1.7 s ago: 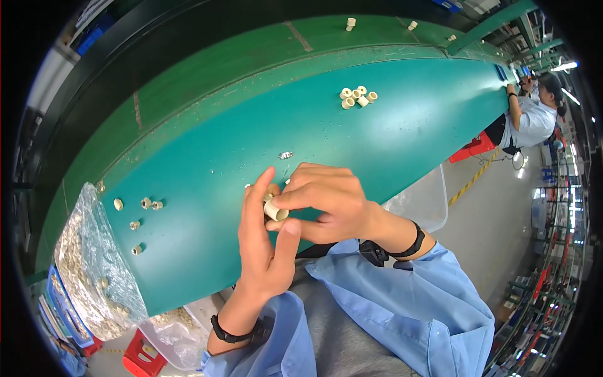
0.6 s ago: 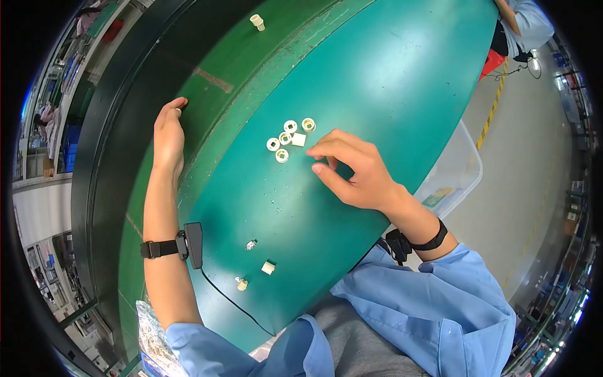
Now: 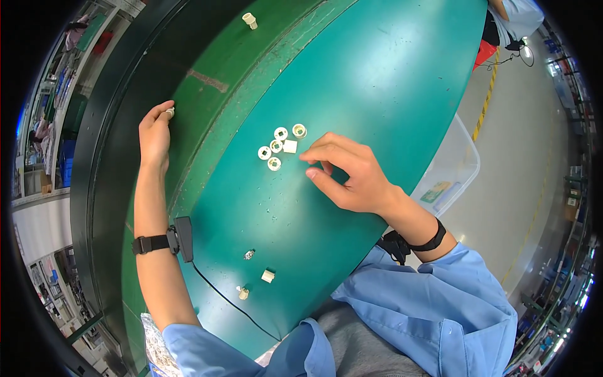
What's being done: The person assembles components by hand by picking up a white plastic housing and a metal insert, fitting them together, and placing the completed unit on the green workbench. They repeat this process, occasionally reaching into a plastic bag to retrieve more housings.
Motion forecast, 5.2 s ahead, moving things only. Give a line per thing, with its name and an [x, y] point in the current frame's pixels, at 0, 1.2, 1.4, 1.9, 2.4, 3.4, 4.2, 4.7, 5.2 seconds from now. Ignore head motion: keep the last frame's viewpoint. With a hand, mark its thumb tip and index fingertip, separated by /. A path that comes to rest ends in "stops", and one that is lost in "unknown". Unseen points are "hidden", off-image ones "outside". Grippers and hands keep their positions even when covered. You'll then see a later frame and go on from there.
white plastic housing: [170, 112] [179, 91] [183, 85] [209, 50] [257, 4] stops
white plastic housing: [290, 146] [292, 146] [296, 145] [315, 146] [310, 150] [260, 352] [290, 316] [203, 265] [171, 107]
metal and plastic insert: [193, 309] [193, 309] [193, 309] [193, 309] [193, 309] [258, 343] [274, 335] hidden hidden
left hand: [167, 109]/[172, 101] [171, 83]/[175, 82] [173, 76]/[177, 77] [48, 207]/[57, 189] [203, 316]/[194, 316] [262, 333]/[244, 335] [281, 326]/[267, 327] [214, 259]/[206, 251] [179, 108]/[175, 112]
right hand: [313, 170]/[304, 159] [302, 154]/[298, 142] [304, 155]/[303, 142] [321, 152]/[317, 146] [313, 160]/[309, 151] [272, 353]/[250, 354] [291, 335]/[269, 339] [301, 189]/[288, 166] [306, 146]/[299, 129]

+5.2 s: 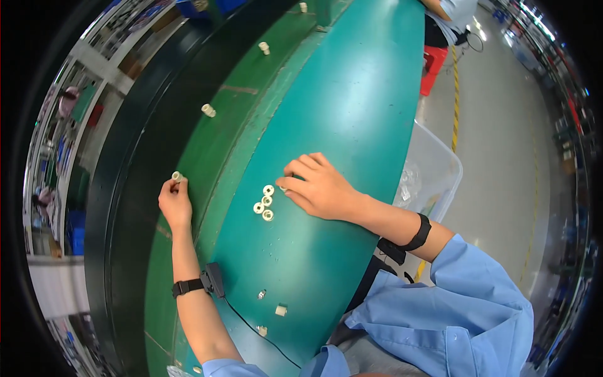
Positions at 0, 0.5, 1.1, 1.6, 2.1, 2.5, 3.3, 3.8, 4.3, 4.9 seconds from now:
white plastic housing: [177, 176] [180, 167] [194, 145] stops
white plastic housing: [284, 186] [293, 178] [303, 169] [306, 155] [314, 221] [312, 242] [310, 287] [321, 295] [312, 303] [282, 288]
metal and plastic insert: [208, 358] [208, 358] [208, 358] [208, 358] [222, 339] [223, 342] [289, 326] [306, 318] hidden hidden
left hand: [182, 177]/[180, 180] [181, 177]/[174, 178] [164, 369]/[153, 361] [214, 352]/[206, 355] [221, 341]/[213, 336] [231, 335]/[218, 329] [287, 317]/[279, 312] [305, 305]/[296, 304] [302, 304]/[297, 303] [288, 289]/[277, 282]
right hand: [292, 194]/[283, 181] [286, 193]/[282, 185] [302, 175]/[294, 168] [304, 164]/[297, 154] [322, 224]/[293, 211] unknown

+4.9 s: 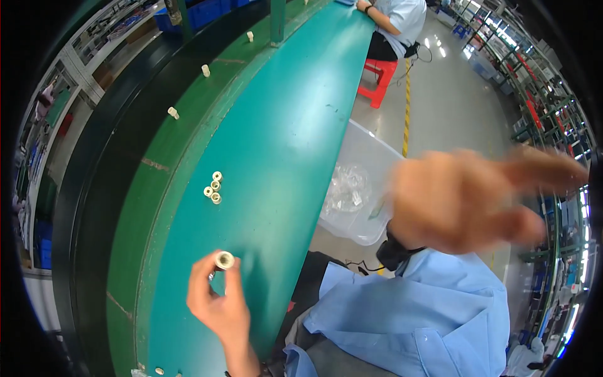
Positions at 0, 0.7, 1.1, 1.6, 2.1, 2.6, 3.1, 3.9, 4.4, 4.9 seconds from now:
white plastic housing: [224, 260] [144, 179] [148, 172] [164, 147] stops
white plastic housing: [217, 176] [217, 176] [220, 182] [240, 168] [239, 162] [231, 190] [240, 268] [241, 288] [147, 205] [151, 178]
metal and plastic insert: outside outside outside outside outside [183, 361] [239, 296] [244, 289] hidden hidden
left hand: [230, 262]/[219, 254] [150, 180]/[149, 184] [155, 174]/[153, 180] [94, 264]/[87, 253] outside [184, 362]/[175, 358] [241, 298]/[223, 289] [254, 290]/[236, 280] [155, 212]/[152, 210] [156, 183]/[152, 184]
right hand: [354, 205]/[281, 141] [230, 199]/[218, 181] [226, 197]/[220, 187] [242, 173]/[238, 169] [238, 162]/[236, 156] [237, 188]/[226, 180] [258, 268]/[238, 257] [257, 280]/[232, 281] [228, 198]/[212, 183] [231, 199]/[220, 191]

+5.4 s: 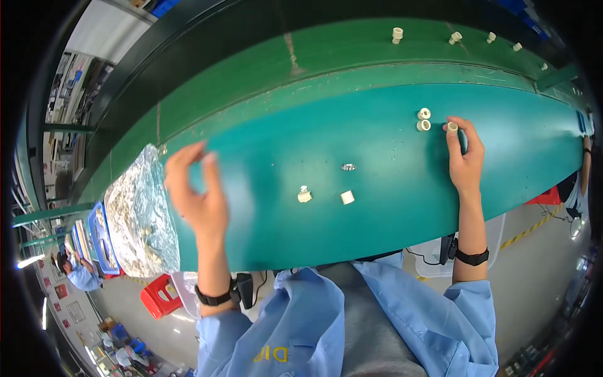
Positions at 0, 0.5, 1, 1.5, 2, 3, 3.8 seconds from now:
white plastic housing: [452, 126] [460, 120] [432, 141] [366, 213] [327, 250] [330, 188] [323, 27]
metal and plastic insert: [174, 170] [172, 168] [170, 166] [297, 220] [316, 253] hidden hidden
left hand: [212, 158]/[204, 146] [178, 168]/[168, 173] [175, 170]/[174, 165] [298, 227]/[297, 203] [316, 257]/[315, 242] [338, 193]/[336, 175] [338, 36]/[332, 33]
right hand: [451, 131]/[448, 121] [455, 125]/[457, 113] [442, 153]/[440, 132] [372, 232]/[373, 205] [341, 266]/[335, 264] [372, 236]/[370, 191] [457, 308]/[406, 311]

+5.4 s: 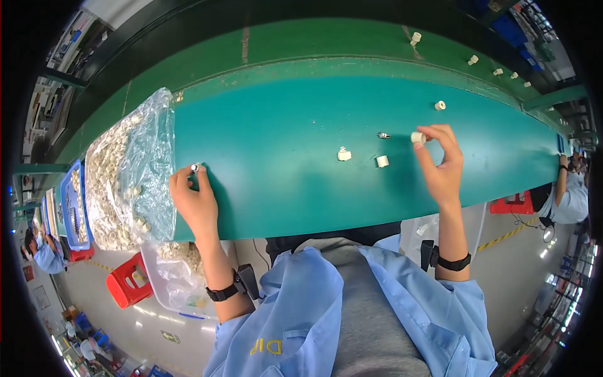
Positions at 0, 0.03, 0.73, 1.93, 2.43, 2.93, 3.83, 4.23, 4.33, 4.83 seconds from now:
white plastic housing: [418, 139] [415, 137] [411, 189] [397, 167] [422, 45] [417, 43] [467, 61] stops
white plastic housing: [440, 106] [440, 106] [440, 106] [440, 106] [440, 106] [440, 106] [439, 108] [439, 109] [442, 108] [422, 140]
metal and plastic insert: [195, 168] [196, 167] [361, 197] hidden hidden hidden hidden hidden hidden hidden
white plastic housing: [383, 161] [383, 161] [383, 161] [383, 161] [383, 161] [383, 161] [382, 163] [371, 191] [363, 201] [349, 225]
left hand: [199, 170]/[186, 164] [199, 169]/[187, 162] [345, 196]/[360, 180] [362, 181]/[361, 162] [387, 53]/[383, 47] [396, 49]/[388, 42] [366, 164]/[379, 158] [339, 161]/[347, 150] [335, 170]/[343, 156] [317, 182]/[312, 161]
right hand: [420, 143]/[422, 129] [418, 145]/[419, 130] [396, 209]/[394, 181] [379, 185]/[390, 159] [436, 115]/[445, 99] [441, 111]/[445, 103] [433, 112]/[435, 103] [435, 114]/[437, 105] [436, 114]/[439, 106] [417, 145]/[418, 133]

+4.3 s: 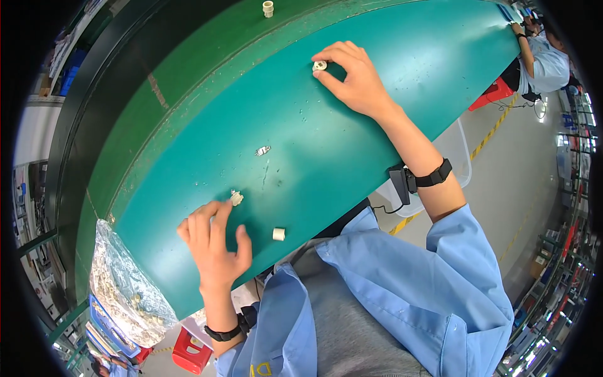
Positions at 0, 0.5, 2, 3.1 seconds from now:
white plastic housing: [319, 66] [311, 124] hidden [305, 128]
white plastic housing: [279, 234] [274, 267] [214, 241] [229, 263]
left hand: [239, 220]/[233, 207] [227, 243]/[210, 231] [221, 251]/[210, 245] [237, 266]/[226, 262]
right hand: [319, 76]/[316, 65] [312, 131]/[303, 118] [265, 166]/[265, 160] [252, 196]/[249, 195]

